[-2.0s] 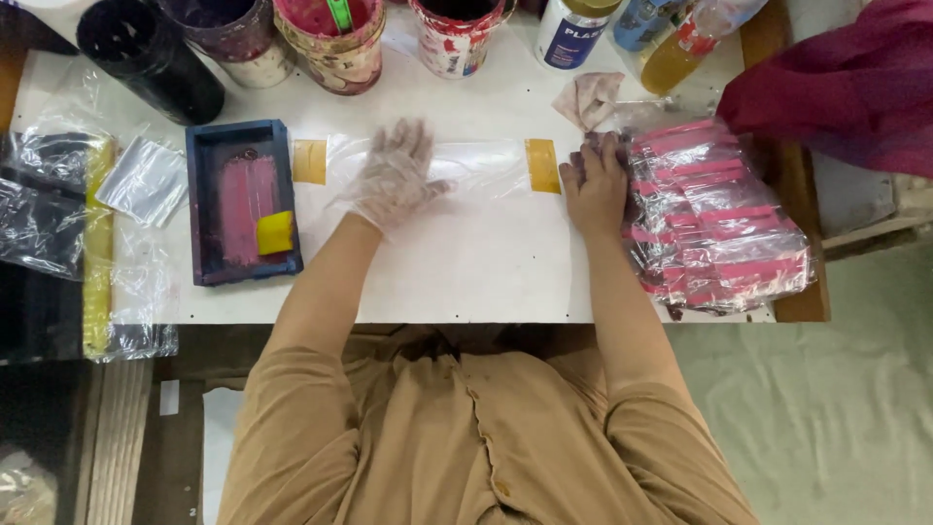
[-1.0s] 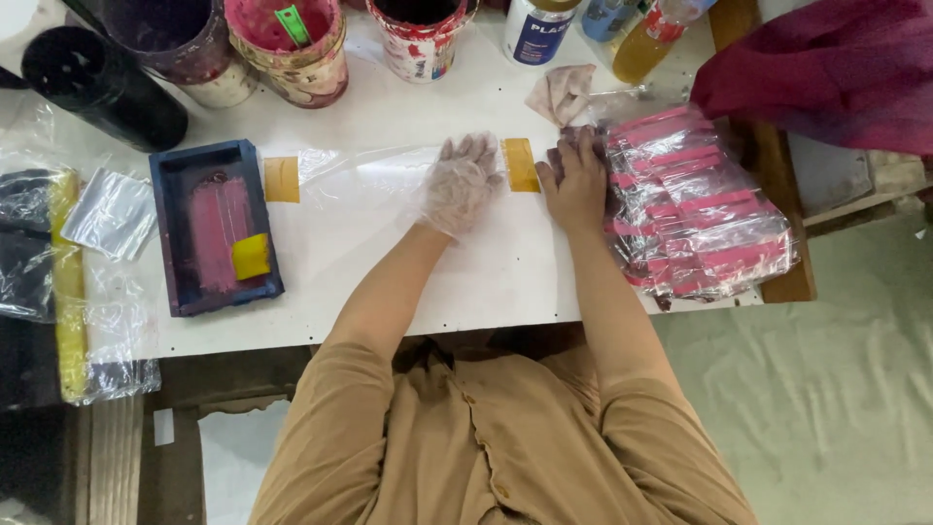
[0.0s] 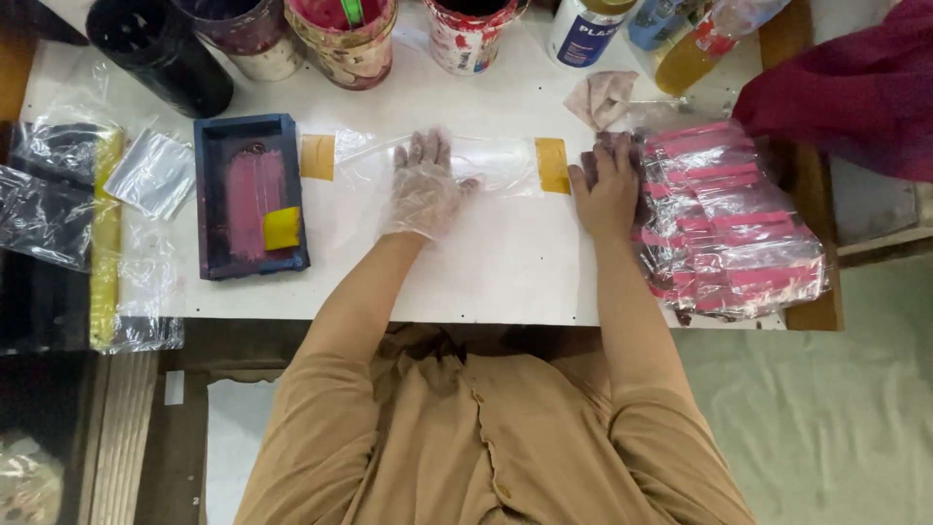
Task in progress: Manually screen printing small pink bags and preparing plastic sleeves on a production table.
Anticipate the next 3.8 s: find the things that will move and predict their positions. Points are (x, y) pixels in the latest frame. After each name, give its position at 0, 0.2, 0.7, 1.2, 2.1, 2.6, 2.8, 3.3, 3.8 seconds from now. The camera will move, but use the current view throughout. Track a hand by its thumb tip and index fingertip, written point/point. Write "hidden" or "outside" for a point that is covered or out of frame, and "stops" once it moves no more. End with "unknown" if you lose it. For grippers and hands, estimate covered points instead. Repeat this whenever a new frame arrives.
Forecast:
left hand: (477, 184)/(447, 137) (466, 185)/(435, 134) (426, 177)/(377, 133) (442, 198)/(418, 146) (547, 209)/(518, 143) (503, 199)/(472, 137) (493, 199)/(470, 140) (472, 196)/(450, 137) (453, 183)/(427, 131)
right hand: (569, 168)/(595, 147) (570, 168)/(596, 147) (573, 169)/(598, 148) (572, 168)/(597, 147) (572, 169)/(598, 148) (571, 169)/(596, 149) (560, 152)/(582, 131) (486, 177)/(502, 142) (488, 179)/(504, 145)

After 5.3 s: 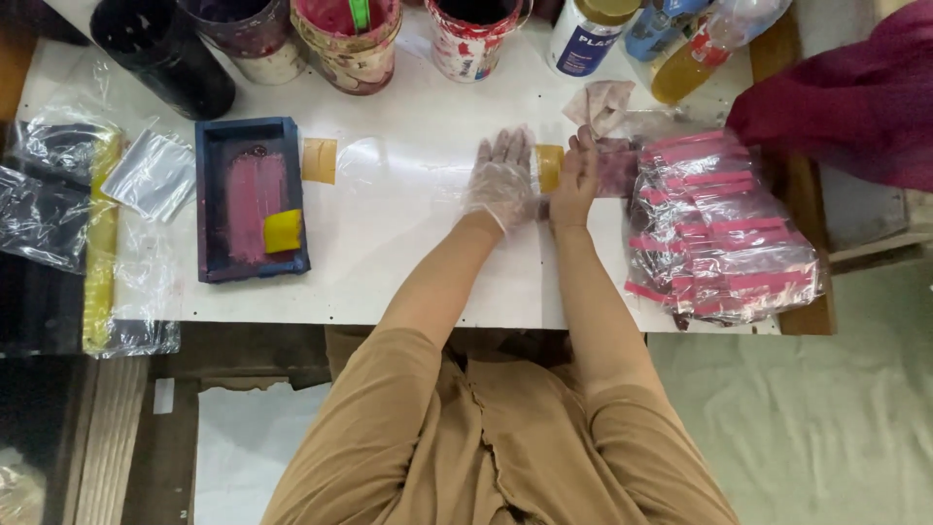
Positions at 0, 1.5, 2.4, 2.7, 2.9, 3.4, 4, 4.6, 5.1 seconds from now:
left hand: (553, 198)/(530, 139) (566, 224)/(551, 156) (517, 213)/(470, 161) (509, 186)/(466, 137) (463, 167)/(416, 120) (421, 152)/(386, 104) (475, 197)/(443, 145) (415, 171)/(361, 131) (417, 161)/(351, 123)
right hand: (573, 151)/(587, 129) (622, 147)/(613, 125) (617, 145)/(613, 123) (615, 143)/(613, 123) (613, 144)/(611, 123) (615, 145)/(608, 124) (614, 142)/(613, 122) (611, 142)/(609, 124) (588, 155)/(609, 134)

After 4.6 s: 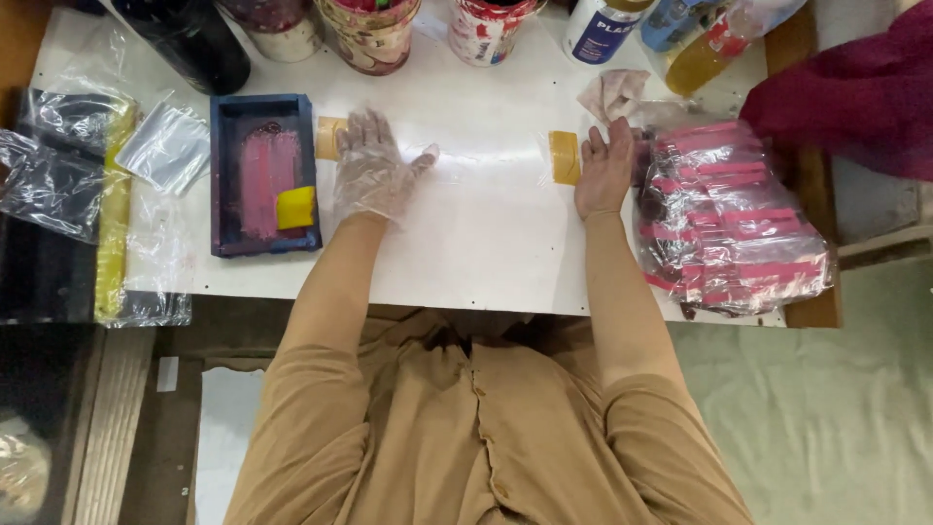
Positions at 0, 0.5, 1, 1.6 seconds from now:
left hand: (435, 158)/(382, 116) (437, 147)/(373, 108) (437, 145)/(388, 105) (516, 174)/(479, 118)
right hand: (629, 135)/(626, 117) (605, 148)/(626, 127) (606, 148)/(615, 133) (605, 149)/(613, 136)

